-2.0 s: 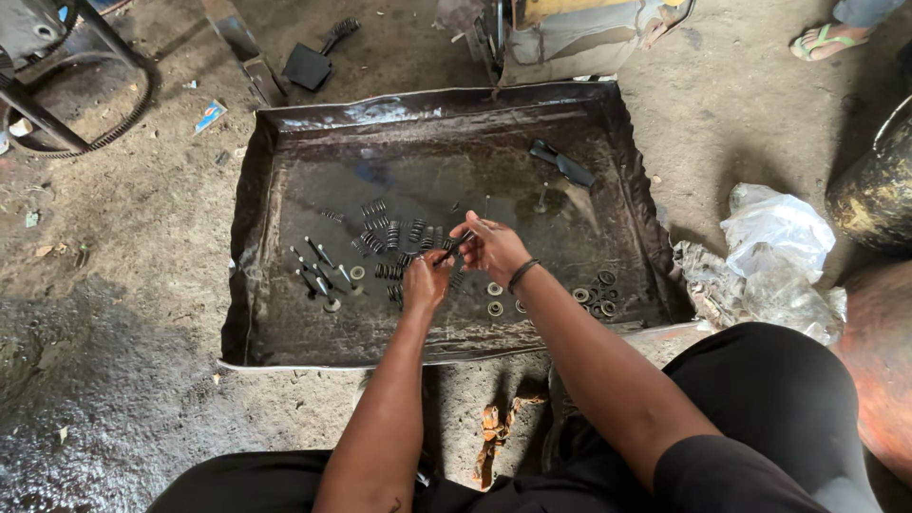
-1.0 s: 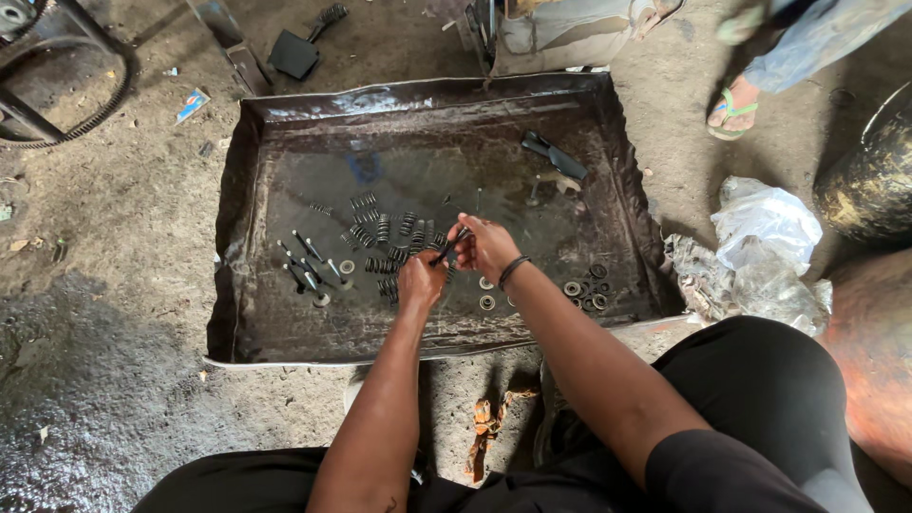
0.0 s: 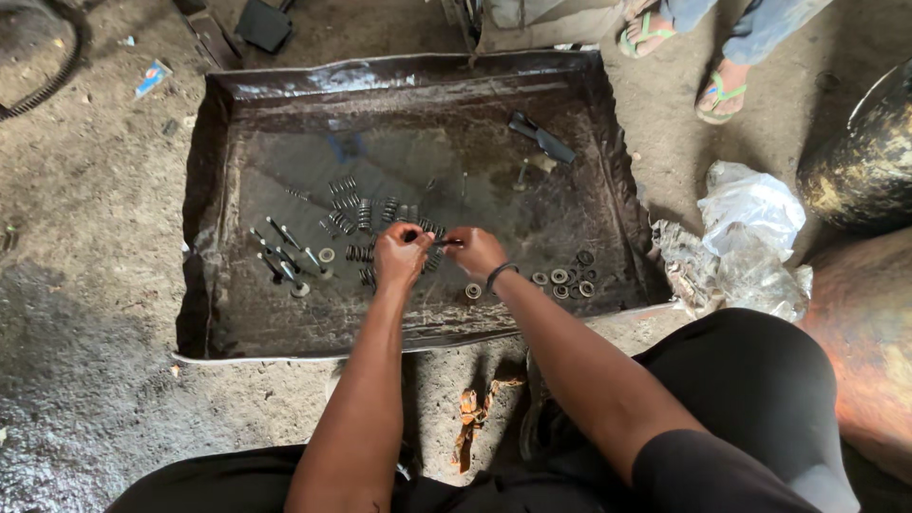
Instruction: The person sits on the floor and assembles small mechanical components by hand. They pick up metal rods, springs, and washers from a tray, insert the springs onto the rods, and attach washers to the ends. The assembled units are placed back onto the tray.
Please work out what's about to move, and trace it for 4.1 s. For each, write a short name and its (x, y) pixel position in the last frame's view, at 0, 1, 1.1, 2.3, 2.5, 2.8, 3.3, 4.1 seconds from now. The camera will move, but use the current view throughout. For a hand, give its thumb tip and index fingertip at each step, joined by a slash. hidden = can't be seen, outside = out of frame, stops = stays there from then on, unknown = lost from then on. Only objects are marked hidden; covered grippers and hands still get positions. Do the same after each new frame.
dark engine valve: (436, 241) (432, 236) (430, 240) (333, 258) (337, 256) (333, 253) (342, 261) (342, 261)
silver-stemmed engine valve: (463, 188) (463, 188) (463, 188) (463, 188) (463, 188) (463, 188) (463, 188) (457, 255)
left hand: (430, 231)/(422, 233) (423, 253)/(418, 249) (432, 257)/(425, 254) (339, 267)/(335, 264) (340, 266)/(337, 262) (343, 263)/(336, 265) (385, 283)/(380, 276) (451, 265)/(445, 265)
right hand: (448, 248)/(451, 242) (439, 220)/(447, 229) (428, 224)/(439, 235) (468, 271)/(472, 282) (469, 271)/(469, 279) (465, 262)/(467, 268) (478, 213)/(491, 205) (471, 224)/(465, 243)

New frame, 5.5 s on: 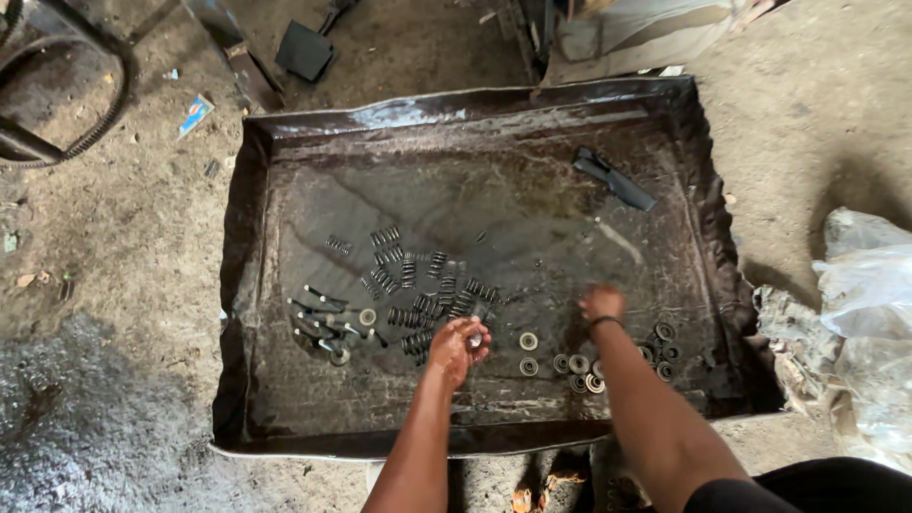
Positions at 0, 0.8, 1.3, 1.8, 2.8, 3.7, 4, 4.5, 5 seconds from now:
silver-stemmed engine valve: (475, 339) (467, 315) (454, 298) (478, 292) (478, 325) (480, 322) (477, 316) (478, 322) (480, 313)
silver-stemmed engine valve: hidden (488, 292) (511, 309) hidden hidden (498, 313) (495, 307) (497, 299) (499, 293)
left hand: (474, 317)/(476, 324) (463, 306)/(469, 316) (448, 309)/(458, 302) (467, 291)/(474, 297) (472, 302)/(478, 304) (485, 292)/(479, 292) (480, 295)/(483, 293) (481, 298)/(481, 289) (478, 296)/(479, 285)
right hand: (570, 285)/(564, 289) (504, 274)/(496, 269) (508, 285)/(500, 299) (470, 289)/(473, 295) (484, 343)/(491, 323) (496, 318)/(505, 309) (496, 308)/(501, 308) (492, 303)/(501, 305) (497, 298)/(503, 296)

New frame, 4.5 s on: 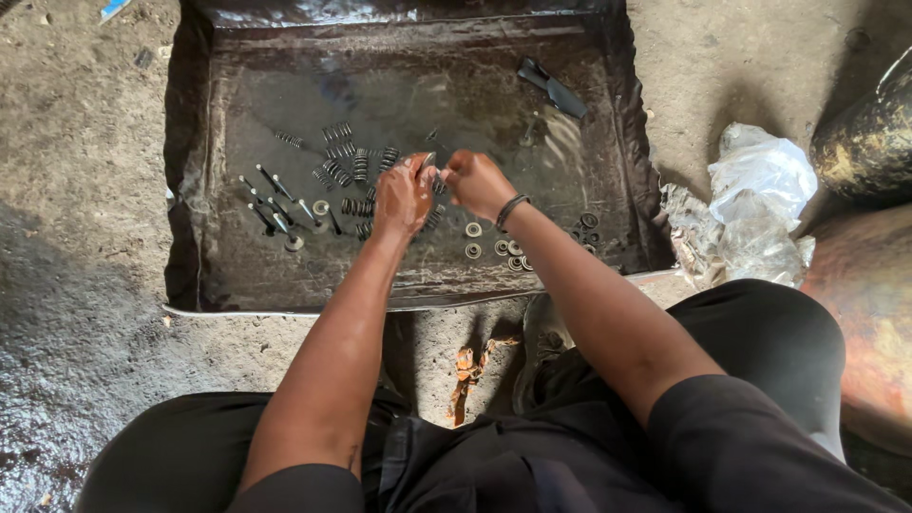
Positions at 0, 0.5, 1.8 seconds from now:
silver-stemmed engine valve: (426, 164) (429, 153) (423, 140)
left hand: (430, 165)/(430, 159) (426, 161)/(428, 154) (427, 145)/(420, 143)
right hand: (440, 175)/(449, 182) (444, 166)/(450, 168) (443, 152)/(436, 157)

